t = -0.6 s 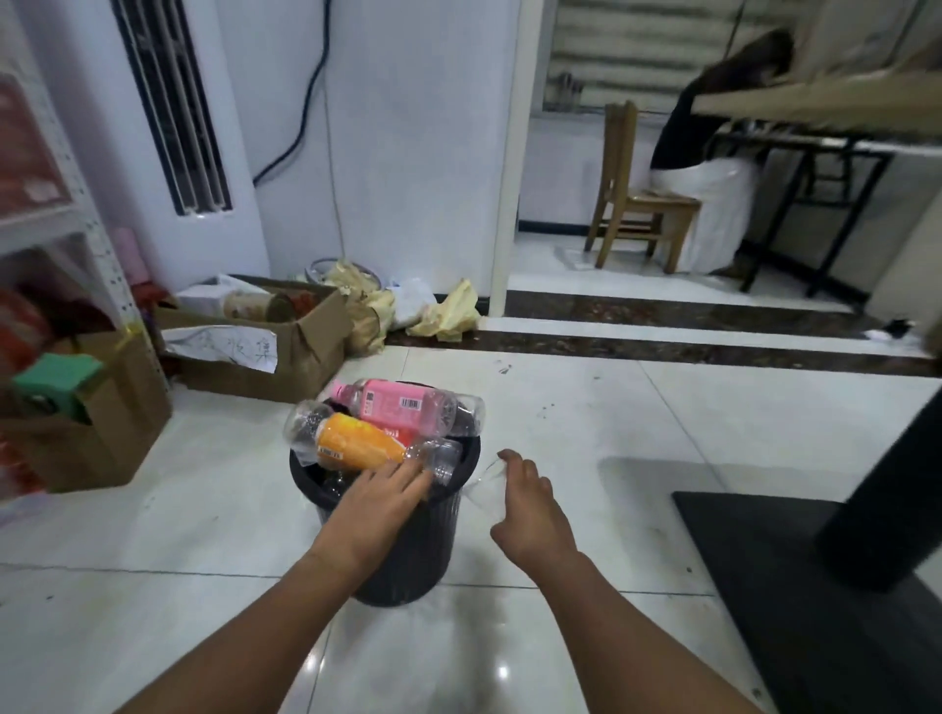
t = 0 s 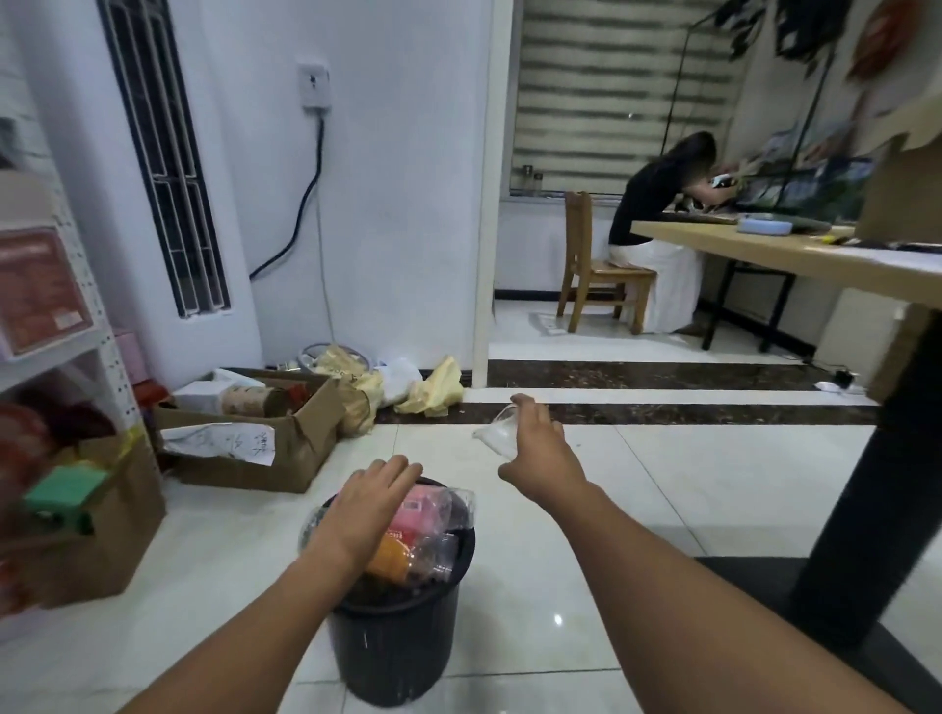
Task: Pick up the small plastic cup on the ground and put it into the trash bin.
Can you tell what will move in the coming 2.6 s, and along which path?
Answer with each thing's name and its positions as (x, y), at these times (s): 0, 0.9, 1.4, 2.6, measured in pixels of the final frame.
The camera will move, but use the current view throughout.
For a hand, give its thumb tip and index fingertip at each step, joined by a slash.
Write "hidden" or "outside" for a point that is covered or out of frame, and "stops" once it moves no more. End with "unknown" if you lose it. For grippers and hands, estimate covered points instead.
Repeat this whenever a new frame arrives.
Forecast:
small clear plastic cup: (499, 433) (416, 427) (409, 448) (403, 472)
left hand: (360, 566)/(410, 489) (382, 516)/(386, 509) (359, 486)/(366, 475) (369, 458)/(375, 451)
right hand: (508, 463)/(513, 396) (409, 442)/(429, 401) (404, 459)/(424, 427) (399, 471)/(421, 469)

